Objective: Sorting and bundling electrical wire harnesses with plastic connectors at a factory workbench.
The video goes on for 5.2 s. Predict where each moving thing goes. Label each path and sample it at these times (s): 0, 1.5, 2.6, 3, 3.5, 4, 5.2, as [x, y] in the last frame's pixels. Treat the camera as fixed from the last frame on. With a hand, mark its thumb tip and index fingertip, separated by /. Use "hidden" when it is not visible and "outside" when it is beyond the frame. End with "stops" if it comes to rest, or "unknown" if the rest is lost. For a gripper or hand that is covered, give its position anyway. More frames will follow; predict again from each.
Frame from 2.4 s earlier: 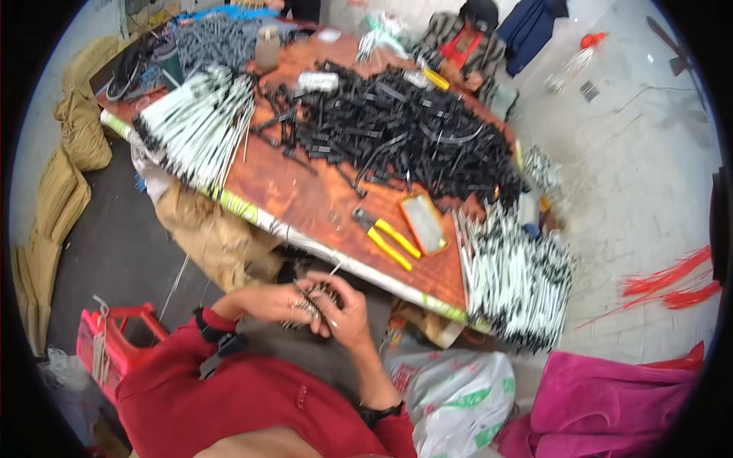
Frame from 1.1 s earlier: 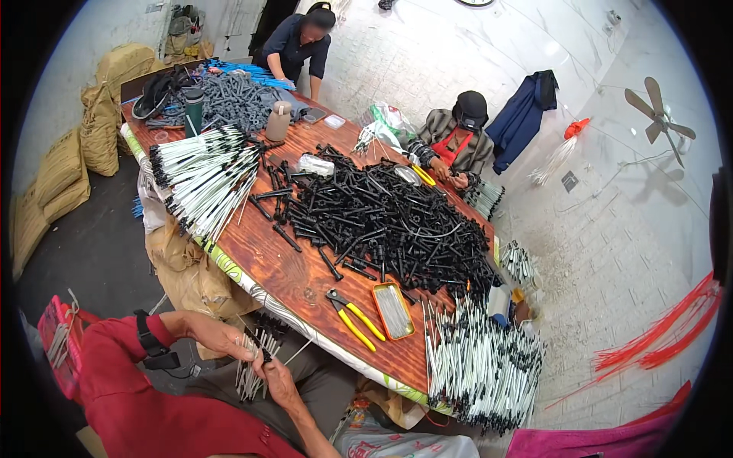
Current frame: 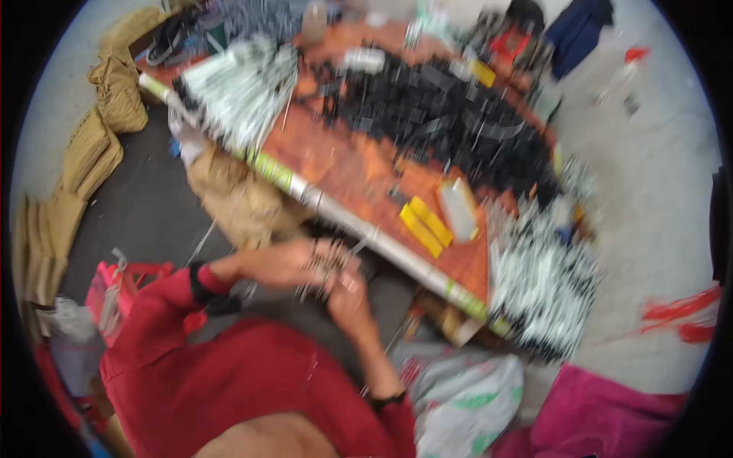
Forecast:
bundle of white rods with black tips: [323, 268] [328, 281] [332, 283] [324, 264] [307, 257] [300, 258] [305, 256]
left hand: [330, 282]/[330, 287] [333, 291]/[334, 295] [340, 293]/[340, 299] [332, 272]/[335, 278] [315, 254]/[317, 263] [305, 244]/[303, 256] [318, 236]/[325, 243]
right hand: [333, 274]/[328, 259] [340, 263]/[344, 240] [339, 270]/[336, 250] [348, 281]/[356, 256] [320, 286]/[327, 273] [315, 285]/[321, 276] [323, 272]/[326, 256]

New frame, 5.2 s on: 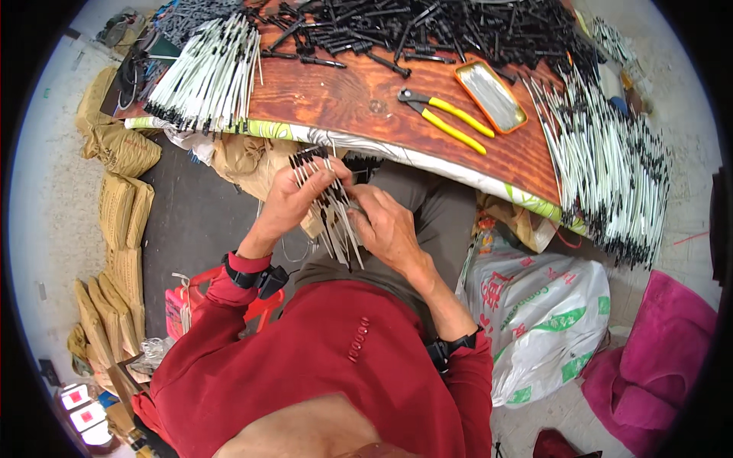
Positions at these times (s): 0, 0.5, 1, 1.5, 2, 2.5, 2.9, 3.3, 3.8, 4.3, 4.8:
bundle of white rods with black tips: [328, 200] [346, 193] [345, 199] [352, 199] [353, 212] [348, 220] [346, 221] [342, 221] [347, 215] [357, 223] [346, 214]
left hand: [330, 173]/[343, 178] [352, 179]/[368, 179] [357, 185]/[365, 188] [371, 197]/[373, 193] [370, 218]/[371, 213] [359, 234]/[370, 234] [360, 235]/[368, 237] [355, 234]/[364, 238] [358, 230]/[367, 238] [373, 233]/[382, 236] [359, 230]/[368, 235]
right hand: [356, 211]/[354, 192] [376, 207]/[367, 187] [380, 205]/[376, 192] [377, 188]/[385, 173] [374, 207]/[374, 196] [374, 214]/[364, 195] [378, 211]/[363, 192] [366, 214]/[360, 195] [373, 206]/[368, 190] [369, 201]/[363, 188] [412, 155]/[401, 154]

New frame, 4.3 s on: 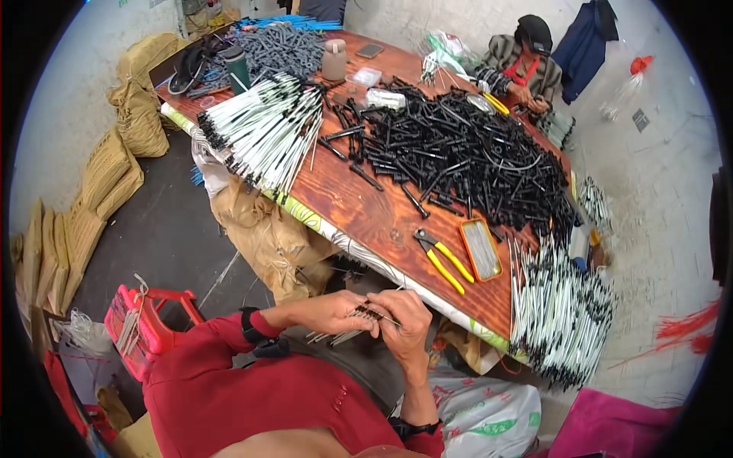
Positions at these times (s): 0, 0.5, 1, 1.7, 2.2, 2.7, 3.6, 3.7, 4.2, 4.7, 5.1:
bundle of white rods with black tips: [360, 318] [355, 309] [348, 317] [340, 310] [337, 305] [339, 307] [343, 311] stops
left hand: [370, 330]/[374, 333] [362, 325]/[366, 330] [350, 329]/[355, 338] [348, 327]/[356, 333] [346, 320]/[353, 327] unknown
right hand: [375, 306]/[376, 295] [416, 282]/[407, 277] [483, 252]/[487, 253] [437, 282]/[431, 275] [396, 332]/[382, 317] [395, 333]/[381, 318] [384, 335]/[379, 318] [383, 332]/[380, 316] [376, 324]/[372, 310] stops

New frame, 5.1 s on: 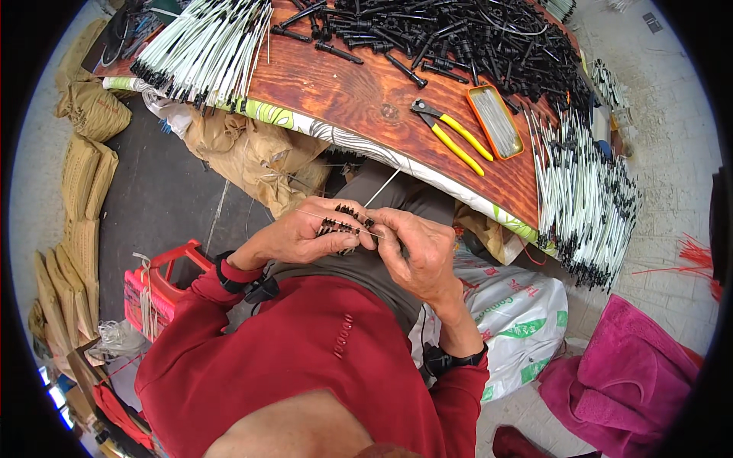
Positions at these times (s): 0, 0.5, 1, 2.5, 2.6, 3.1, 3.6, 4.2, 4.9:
bundle of white rods with black tips: [342, 223] [345, 221] [349, 221] [359, 225] stops
left hand: [355, 244]/[365, 244] [356, 243]/[366, 241] [358, 244]/[363, 239] [367, 248]/[377, 247] [368, 248]/[377, 248] [368, 247]/[376, 245] [369, 248]/[376, 249] stops

